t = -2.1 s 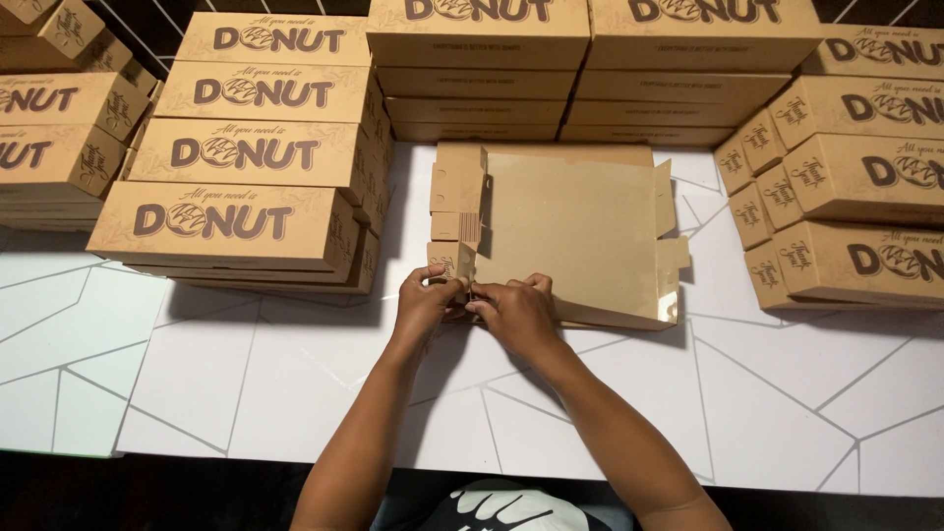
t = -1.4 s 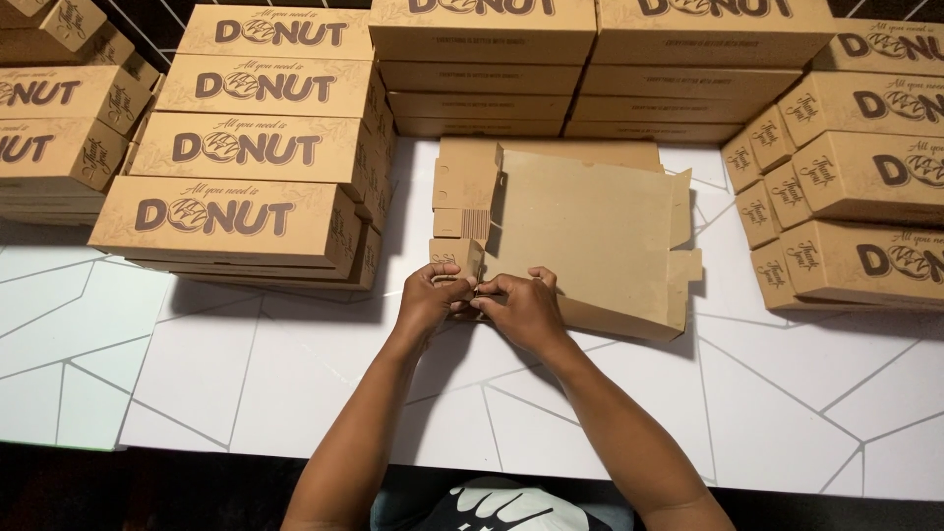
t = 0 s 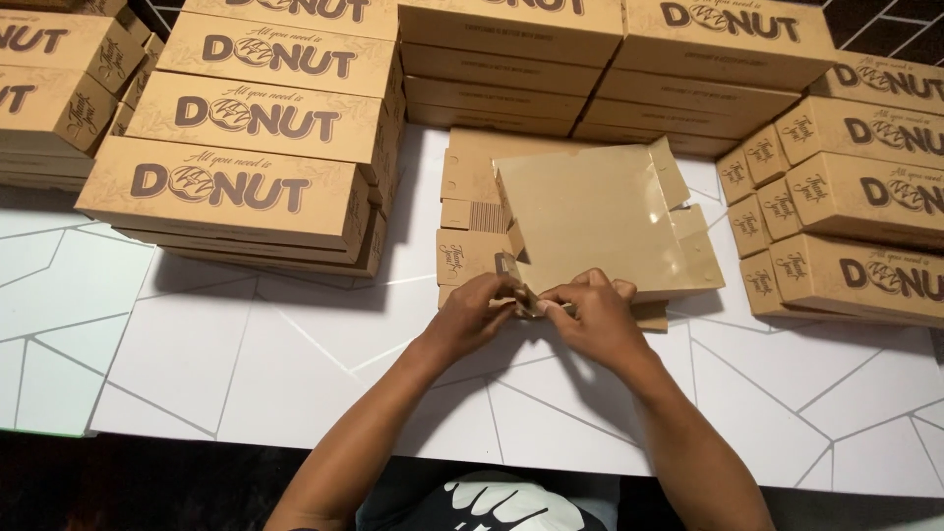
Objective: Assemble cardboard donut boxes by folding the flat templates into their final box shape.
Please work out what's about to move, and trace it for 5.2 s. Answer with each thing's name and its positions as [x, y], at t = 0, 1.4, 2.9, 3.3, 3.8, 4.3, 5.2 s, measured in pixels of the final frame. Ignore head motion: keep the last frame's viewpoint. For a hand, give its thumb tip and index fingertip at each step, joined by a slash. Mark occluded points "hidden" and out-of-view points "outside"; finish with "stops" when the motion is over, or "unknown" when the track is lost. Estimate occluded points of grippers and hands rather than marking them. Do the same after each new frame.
brown cardboard donut box: [597, 229] [600, 231] [588, 232] [575, 231] [567, 237] [558, 233] [569, 228]
left hand: [517, 307]/[524, 290] [538, 300]/[541, 298] [509, 301]/[515, 294] [467, 293]/[478, 295] [461, 313]/[462, 308] [463, 260]/[451, 238] [453, 244]/[453, 242]
right hand: [548, 309]/[540, 304] [554, 295]/[553, 300] [521, 307]/[521, 305] [562, 312]/[557, 293] [653, 309]/[670, 266] [620, 251]/[630, 238] [476, 236]/[481, 230]

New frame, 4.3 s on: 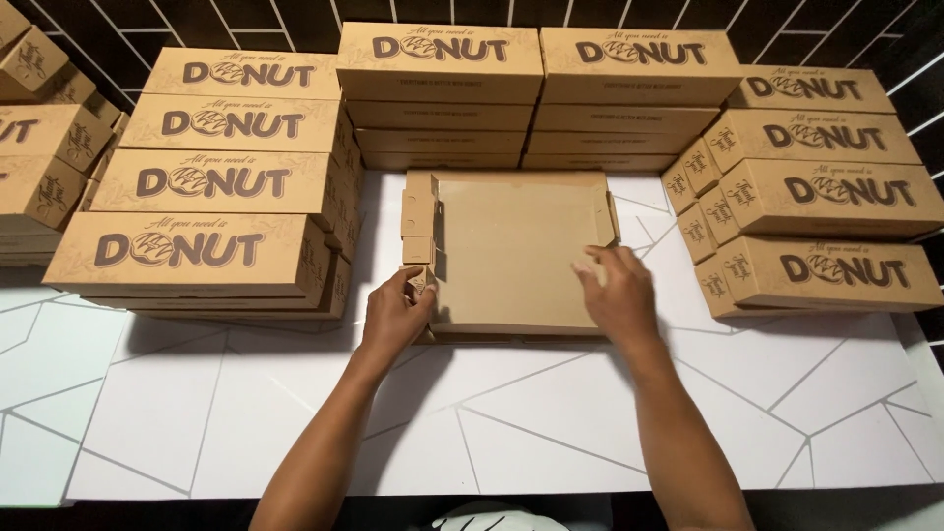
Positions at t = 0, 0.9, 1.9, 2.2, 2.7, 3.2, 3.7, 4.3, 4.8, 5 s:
brown cardboard donut box: [519, 255] [532, 250] [537, 266] [536, 266] [536, 267] [532, 270] [534, 269] [535, 271] [519, 272] [512, 268]
left hand: [433, 291]/[422, 271] [423, 277]/[425, 274] [429, 282]/[432, 284] [432, 272]/[431, 285] [434, 268]/[429, 284] [433, 273]/[428, 276] [430, 275]/[428, 275] [431, 273]/[422, 279] [411, 282]/[413, 276] [402, 279]/[402, 270]
right hand: [578, 266]/[586, 253] [444, 266]/[451, 261] [466, 286]/[471, 292] [456, 287]/[455, 292] [442, 276]/[445, 289] [434, 276]/[435, 274] [441, 279]/[443, 274] [457, 287]/[462, 292] [537, 284]/[537, 281] [607, 279]/[648, 270]

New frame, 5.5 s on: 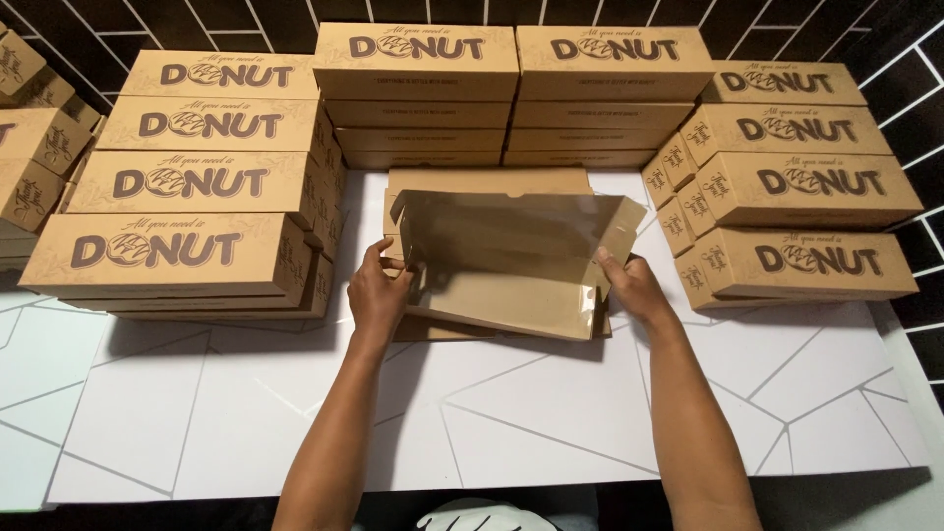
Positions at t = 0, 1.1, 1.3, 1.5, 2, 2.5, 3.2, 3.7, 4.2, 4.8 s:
brown cardboard donut box: [509, 263] [495, 252] [496, 250] [489, 264] [486, 274] [483, 272] [482, 288] [482, 288] [477, 277] [478, 272]
left hand: [406, 269]/[388, 240] [570, 342]/[575, 317] [571, 341]/[575, 318] [577, 337]/[571, 309] [579, 296]/[565, 292] [559, 289]/[564, 282] [568, 281]/[561, 279] [569, 285]/[564, 290] [569, 293]/[556, 293] [568, 287]/[553, 287]
right hand: [600, 257]/[594, 275] [573, 269]/[583, 251] [576, 268]/[582, 250] [573, 269]/[583, 251] [574, 271]/[575, 263] [582, 291]/[579, 298] [578, 280]/[579, 288] [577, 286]/[577, 291] [570, 292]/[572, 292] [564, 294]/[571, 297]

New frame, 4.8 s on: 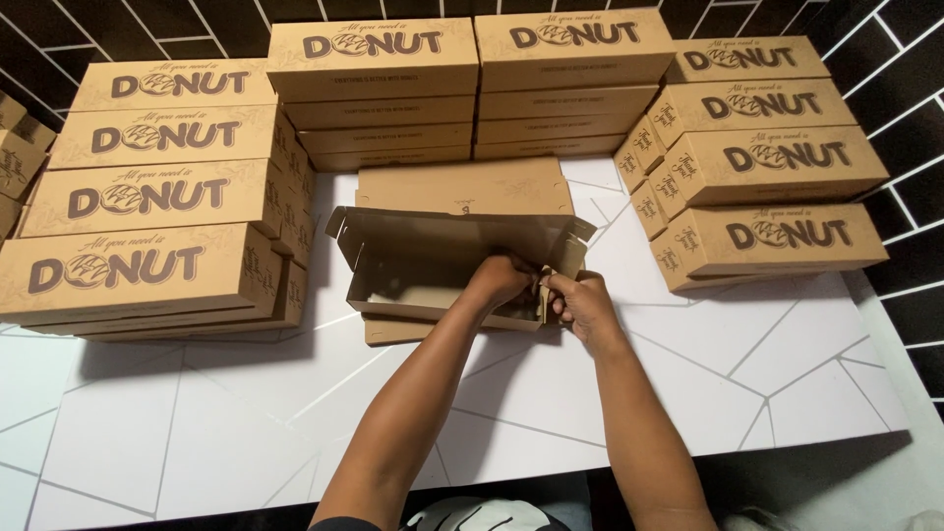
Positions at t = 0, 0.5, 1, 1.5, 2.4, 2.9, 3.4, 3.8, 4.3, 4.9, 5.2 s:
brown cardboard donut box: [454, 268] [454, 274] [455, 259] [466, 265] [472, 260] [474, 263] [477, 268] [472, 262] [469, 271] [475, 279] [477, 269]
left hand: [544, 278]/[531, 278] [536, 277]/[526, 274] [535, 272]/[521, 271] [528, 279]/[526, 278] [368, 278]/[371, 283] [378, 296]/[373, 289] [382, 289]/[379, 278] [375, 283]/[356, 262] [331, 276]/[348, 274] [410, 316]/[410, 269] [426, 298]/[426, 265]
right hand: [541, 284]/[548, 287] [551, 286]/[549, 284] [544, 282]/[549, 293] [539, 280]/[551, 293] [569, 267]/[567, 278] [565, 278]/[564, 280] [572, 281]/[573, 295] [591, 268]/[588, 284] [604, 294]/[578, 250] [547, 319]/[552, 276] [527, 305]/[539, 275]

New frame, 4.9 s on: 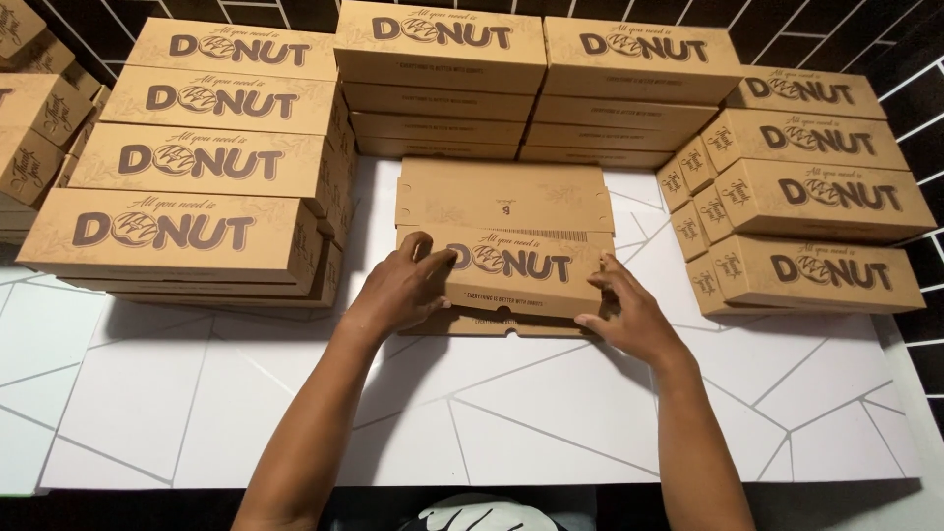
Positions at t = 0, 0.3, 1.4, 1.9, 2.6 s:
brown cardboard donut box: [513, 274] [513, 265] [509, 262] [517, 264] [535, 246]
left hand: [445, 304]/[450, 257] [459, 288]/[462, 255] [461, 286]/[464, 254] [458, 302]/[466, 267] [474, 323]/[481, 277]
right hand: [580, 322]/[589, 280] [560, 307]/[575, 278] [550, 298]/[552, 255] [572, 288]/[566, 253] [535, 286]/[556, 255]

